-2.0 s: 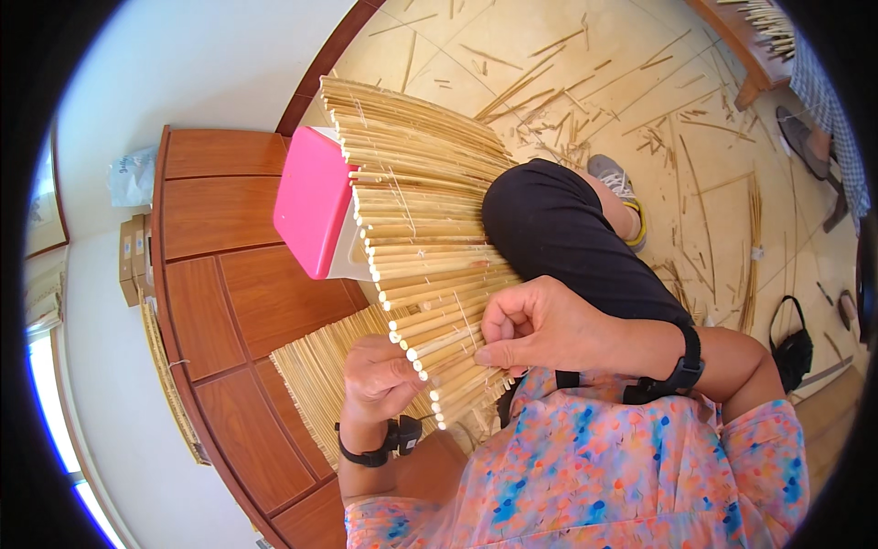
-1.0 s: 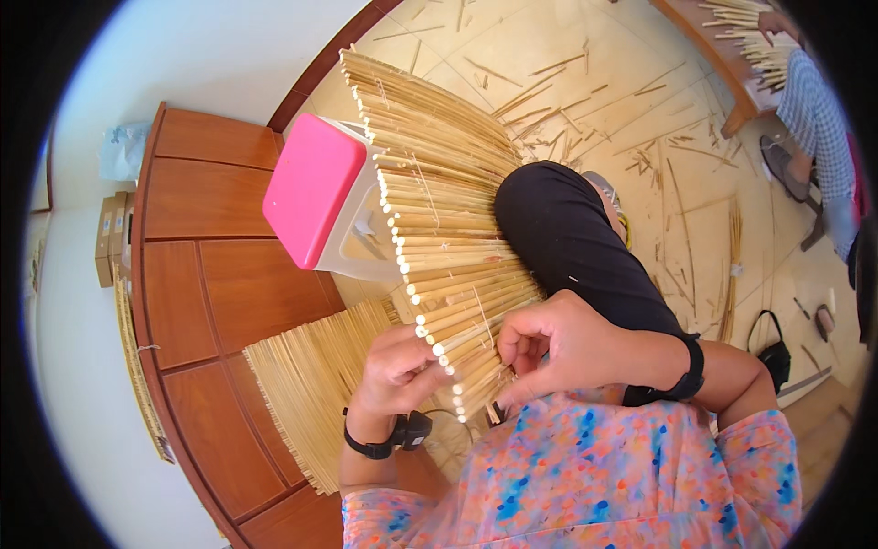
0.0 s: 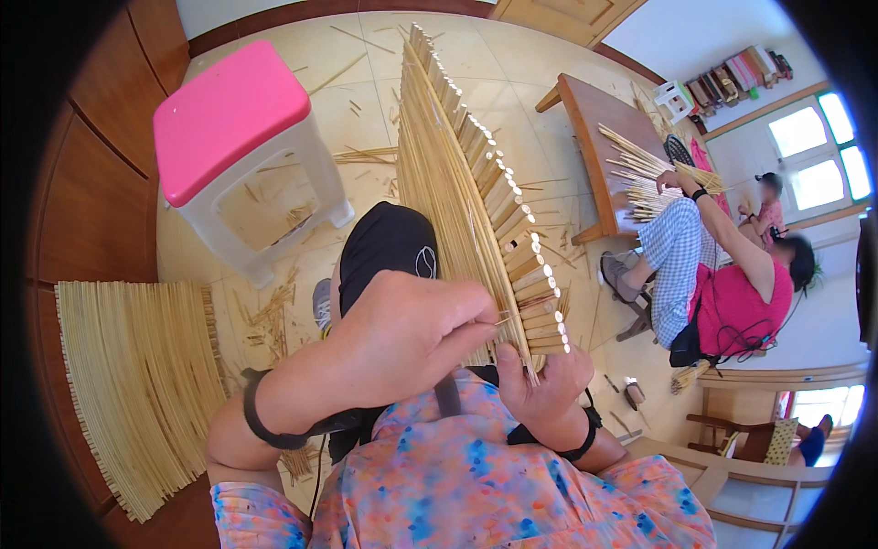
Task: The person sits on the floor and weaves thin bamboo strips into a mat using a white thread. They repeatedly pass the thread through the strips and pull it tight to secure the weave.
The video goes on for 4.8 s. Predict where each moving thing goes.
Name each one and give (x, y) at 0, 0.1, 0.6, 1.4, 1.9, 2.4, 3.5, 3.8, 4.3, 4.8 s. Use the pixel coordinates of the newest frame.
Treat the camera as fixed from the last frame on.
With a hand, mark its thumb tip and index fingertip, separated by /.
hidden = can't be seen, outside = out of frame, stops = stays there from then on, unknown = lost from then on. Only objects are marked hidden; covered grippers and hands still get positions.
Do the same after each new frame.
bamboo strip mat: (466, 213) (463, 211) (466, 208) (463, 204) (444, 202) (422, 205) (474, 203) (465, 196) (462, 202) (465, 194)
needle with white thread: (499, 323) (500, 318) (506, 314) (490, 323) hidden hidden (494, 308) (490, 308) (469, 281) (495, 301)
left hand: (481, 334)/(471, 325) (479, 339)/(465, 332) (487, 332)/(474, 328) (472, 343)/(473, 343) (400, 334)/(402, 338) (377, 290)/(384, 292) (473, 291)/(483, 291) (476, 293)/(483, 295) (435, 286)/(445, 276) (470, 328)/(482, 309)
right hand: (497, 343)/(528, 313) (499, 344)/(531, 312) (522, 333)/(532, 318) (510, 335)/(527, 311) (433, 376)/(478, 314) (450, 322)/(466, 322) (508, 321)/(531, 294) (518, 317)/(526, 305) (530, 316)/(534, 313) (526, 321)/(529, 316)

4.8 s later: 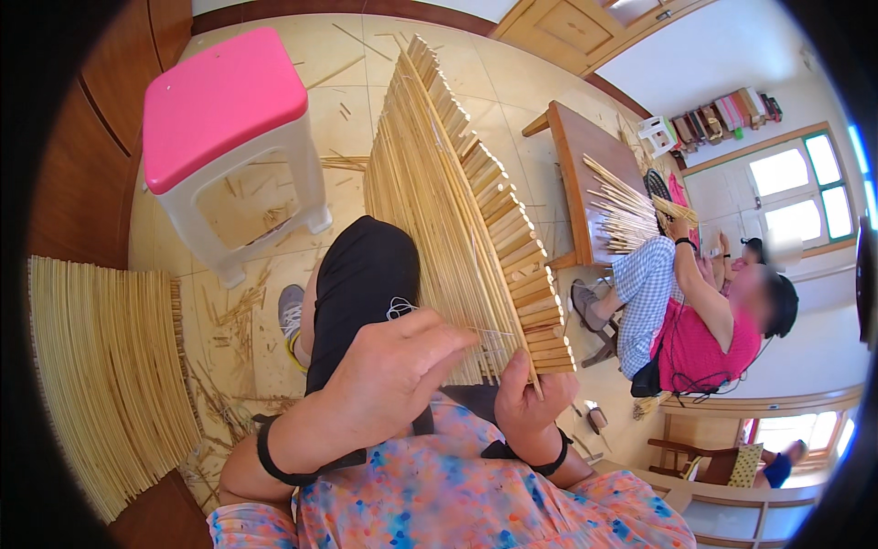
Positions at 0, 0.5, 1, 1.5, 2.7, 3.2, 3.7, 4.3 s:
bamboo strip mat: (460, 220) (461, 221) (463, 223) (461, 225) (461, 228) (440, 225) (450, 230) (458, 220)
needle with white thread: (486, 332) (489, 336) (493, 344) (490, 345) (491, 346) (405, 366) (369, 377) (474, 347)
left hand: (458, 358)/(472, 339) (455, 361)/(474, 342) (442, 379)/(470, 346) (442, 378)/(467, 344) (446, 370)/(472, 344) (373, 378)/(398, 360) (356, 375)/(373, 366) (433, 370)/(466, 345)
right hand: (509, 352)/(513, 346) (512, 351)/(511, 348) (510, 352)/(507, 353) (507, 354)/(505, 355) (496, 355)/(501, 347) (440, 381)/(465, 339) (444, 374)/(464, 342) (474, 361)/(495, 326)

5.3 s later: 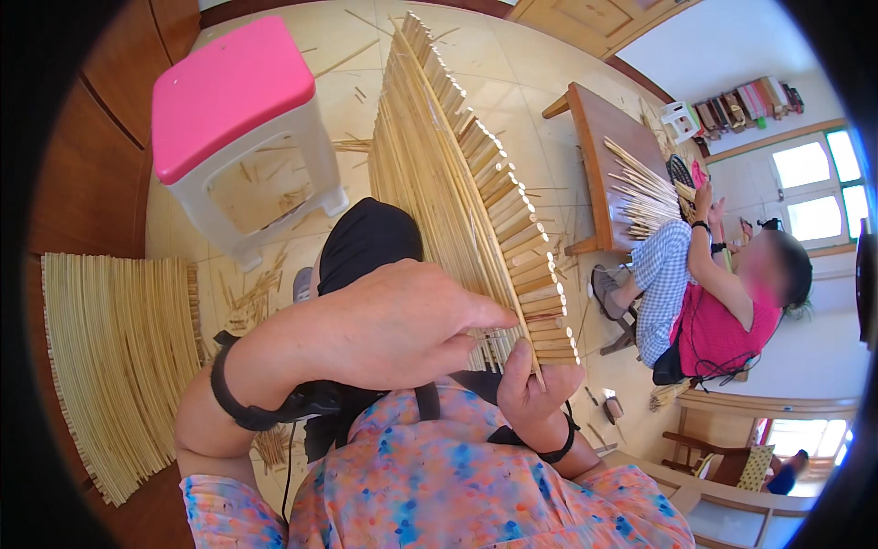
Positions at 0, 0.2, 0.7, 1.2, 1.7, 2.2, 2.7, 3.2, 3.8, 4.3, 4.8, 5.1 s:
bamboo strip mat: (460, 203) (461, 203) (463, 203) (463, 203) (463, 202) (463, 202) (464, 203) (447, 210) (442, 211) (429, 211) (437, 209) (437, 205)
needle with white thread: (505, 329) (506, 327) (505, 328) (507, 327) (507, 327) (507, 326) (497, 329) (420, 350) (415, 353) (360, 353) (372, 338) (355, 319)
left hand: (465, 345)/(496, 334) (461, 340)/(496, 325) (445, 346)/(479, 330) (458, 344)/(479, 334) unknown
right hand: (515, 339)/(514, 346) (514, 341)/(514, 345) (511, 340)/(514, 336) (510, 340)/(513, 336) (509, 340)/(514, 333) (509, 339)/(513, 332) (499, 341)/(506, 331) (428, 373)/(472, 324) (424, 387)/(467, 331) (392, 403)/(441, 338) (396, 397)/(444, 333) (389, 390)/(434, 329)

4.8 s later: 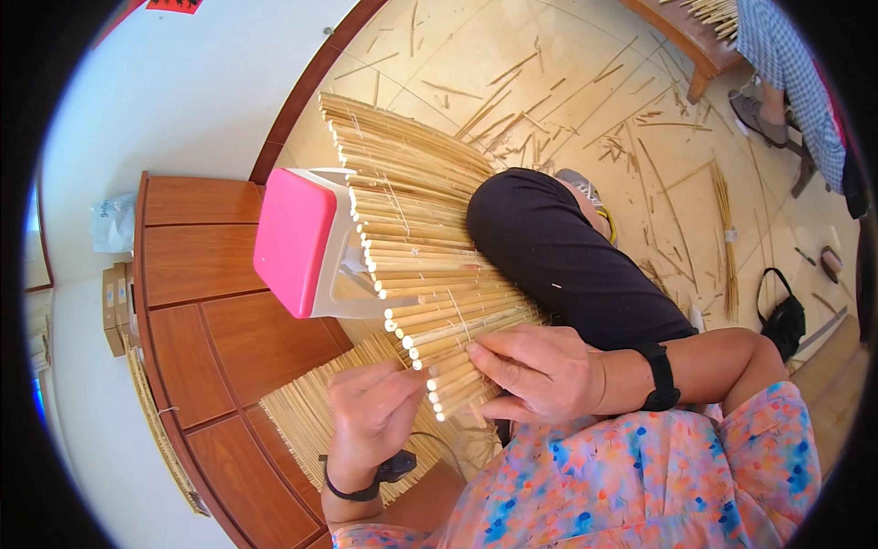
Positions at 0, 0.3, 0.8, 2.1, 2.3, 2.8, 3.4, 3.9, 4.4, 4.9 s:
bamboo strip mat: (418, 244) (416, 241) (419, 239) (385, 256) (328, 288) (359, 268) (363, 256) (355, 250) (355, 238) (363, 242)
needle with white thread: (427, 373) (416, 362) (418, 359) hidden hidden hidden hidden hidden hidden (394, 318)
left hand: (416, 382)/(424, 376) (413, 370)/(413, 367) (414, 375)/(419, 371) (356, 324)/(350, 286) (337, 377)/(317, 350) (404, 357)/(382, 341) (435, 372)/(432, 365) (461, 334)/(460, 319) (481, 311)/(477, 303) (290, 277)/(311, 268)
right hand: (478, 407)/(469, 352) (468, 403)/(462, 351) (473, 397)/(464, 346) (464, 408)/(434, 382) (462, 398)/(428, 387) (503, 289)/(504, 304) (484, 313)/(486, 304) (481, 315)/(483, 293) (481, 313)/(485, 286) (489, 315)/(492, 287)

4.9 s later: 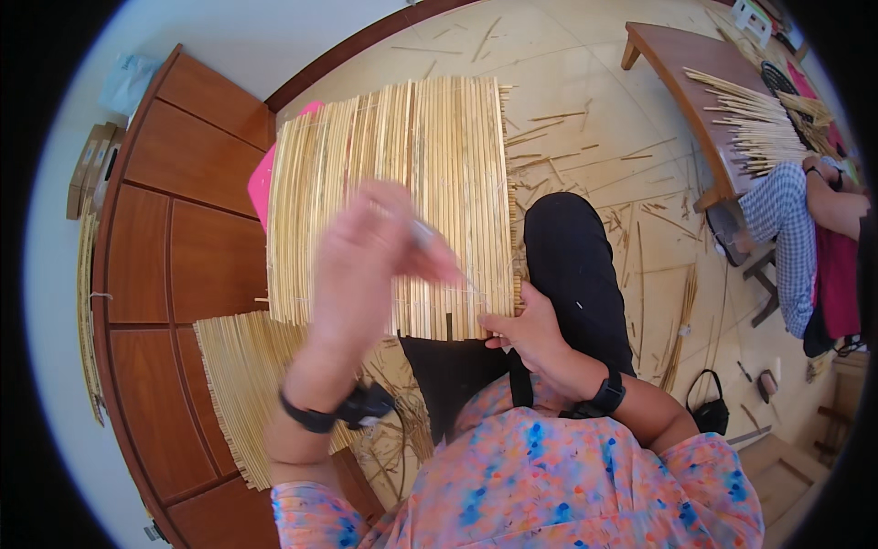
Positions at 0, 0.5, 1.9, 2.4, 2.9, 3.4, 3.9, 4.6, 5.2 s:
bamboo strip mat: (391, 203) (396, 203) (396, 209) (392, 206) (394, 202) (395, 208) (394, 209) (395, 209) (375, 216)
needle with white thread: (464, 280) (418, 233) (398, 238) (417, 259) (431, 248) (429, 239) (425, 239) (426, 237) (434, 249)
left hand: (375, 198)/(398, 200) (368, 220)/(371, 203) (282, 159)/(270, 141) (465, 319)/(458, 306) (486, 278)/(470, 303) (485, 273)/(470, 299) (487, 270)/(484, 292) (481, 260)/(478, 285) (430, 249)/(429, 242)
right hand: (480, 317)/(489, 293) (475, 316)/(485, 292) (473, 322)/(483, 298) (472, 319)/(482, 295) (468, 320)/(479, 297) (481, 321)/(488, 293) (472, 329)/(472, 322) (473, 313)/(473, 303) (489, 296)/(486, 295)

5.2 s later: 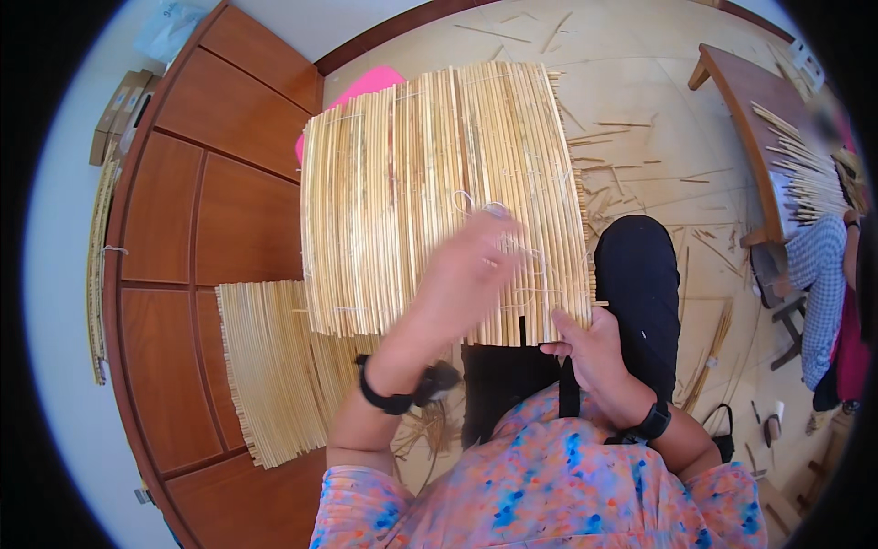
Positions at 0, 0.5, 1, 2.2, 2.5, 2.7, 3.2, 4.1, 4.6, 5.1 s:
bamboo strip mat: (442, 203) (455, 199) (471, 199) (477, 199) (479, 200) (478, 200) (479, 201) (508, 173) (775, 164) (607, 272)
needle with white thread: (514, 254) (477, 250) (528, 280) (539, 284) (541, 285) (544, 283) (545, 283) (581, 268) (800, 360) (620, 356)
left hand: (510, 253)/(510, 245) (410, 276)/(406, 275) (510, 303)/(517, 295) (530, 321)/(538, 312) (536, 318)/(543, 311) (538, 317)/(545, 310) (535, 318)/(544, 310) (588, 328)/(585, 326) (742, 429)/(777, 416) (604, 356)/(614, 348)
right hand: (555, 309)/(549, 305) (546, 309)/(538, 302) (546, 316)/(534, 305) (543, 318)/(534, 309) (543, 317)/(533, 310) (543, 318)/(534, 310) (542, 318)/(533, 310) (587, 319)/(572, 303) (763, 381)/(761, 363) (643, 348)/(659, 344)

